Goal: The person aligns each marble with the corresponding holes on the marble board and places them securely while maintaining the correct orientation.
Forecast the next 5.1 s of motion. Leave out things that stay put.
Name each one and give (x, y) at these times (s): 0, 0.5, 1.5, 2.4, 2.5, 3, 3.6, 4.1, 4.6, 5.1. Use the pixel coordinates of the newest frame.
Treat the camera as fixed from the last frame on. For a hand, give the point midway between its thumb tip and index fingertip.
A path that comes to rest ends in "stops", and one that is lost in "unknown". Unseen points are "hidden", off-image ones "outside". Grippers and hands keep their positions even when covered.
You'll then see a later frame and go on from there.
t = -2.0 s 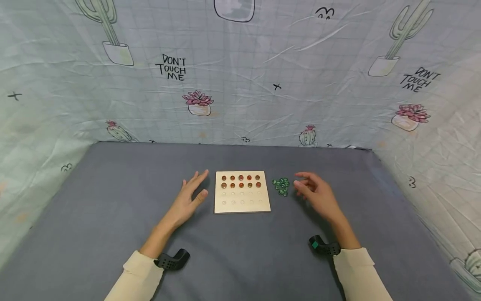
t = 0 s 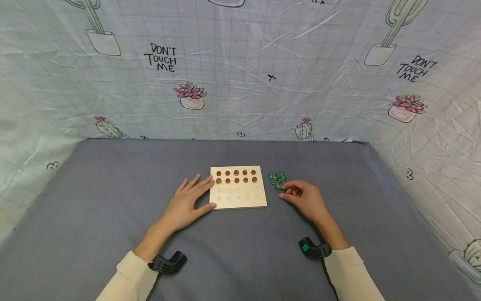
green glass marble: (281, 190) (281, 189) (249, 182) (226, 179) (224, 180) (219, 184) (219, 188) stops
right hand: (280, 193) (279, 192) (246, 184) (222, 181) (220, 182) (216, 186) stops

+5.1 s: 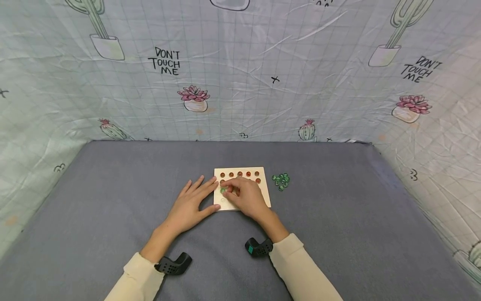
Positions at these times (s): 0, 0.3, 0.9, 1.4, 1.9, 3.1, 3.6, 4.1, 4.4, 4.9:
green glass marble: (281, 188) (281, 188) (281, 188) (281, 188) (282, 187) (281, 190) (280, 190) (280, 190) (279, 188) (268, 185)
right hand: (221, 190) (227, 187) (266, 179) (283, 182) (282, 188) (278, 192) (278, 192) (277, 191) (276, 189) (267, 187)

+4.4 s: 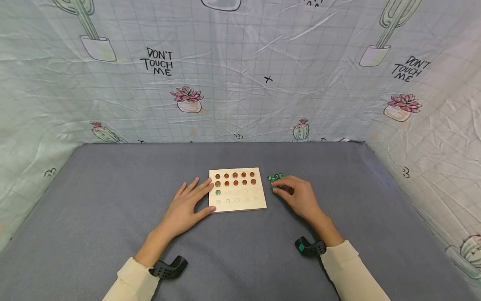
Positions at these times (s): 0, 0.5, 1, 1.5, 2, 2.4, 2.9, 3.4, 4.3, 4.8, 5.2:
green glass marble: (273, 187) (263, 185) (249, 186) (237, 187) (231, 189) (228, 191) stops
right hand: (270, 189) (261, 187) (247, 187) (235, 188) (227, 190) (225, 192) (225, 193) (225, 193) (230, 188) (243, 180) (260, 173)

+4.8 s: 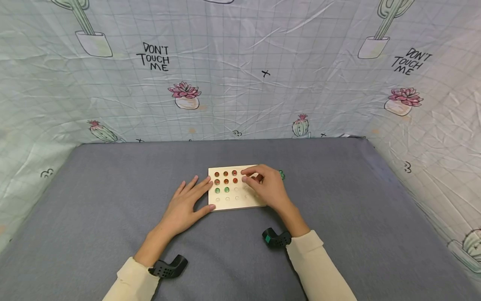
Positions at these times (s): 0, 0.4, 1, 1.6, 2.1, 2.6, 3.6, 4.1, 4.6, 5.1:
green glass marble: (280, 181) (280, 181) (280, 181) (281, 181) (283, 181) (283, 182) (282, 182) (282, 179) (273, 178) (263, 179)
right hand: (242, 176) (259, 169) (281, 172) (280, 182) (281, 183) (281, 183) (280, 183) (280, 181) (272, 180) (261, 180)

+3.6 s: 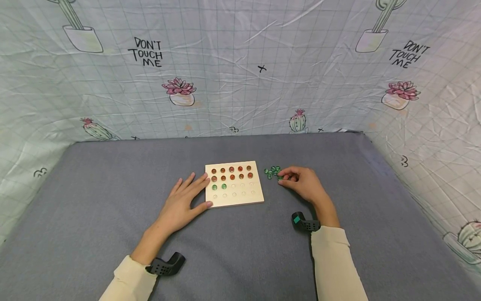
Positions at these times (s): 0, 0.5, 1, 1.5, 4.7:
green glass marble: (280, 178) (279, 176) (271, 175) (260, 176) (234, 184)
right hand: (277, 179) (277, 177) (269, 177) (258, 177) (230, 186)

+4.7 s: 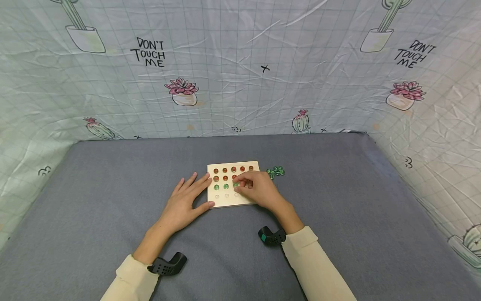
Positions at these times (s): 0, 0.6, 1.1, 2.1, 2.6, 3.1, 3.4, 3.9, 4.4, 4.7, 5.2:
right hand: (233, 186) (237, 180) (251, 172) (275, 171) (271, 178) stops

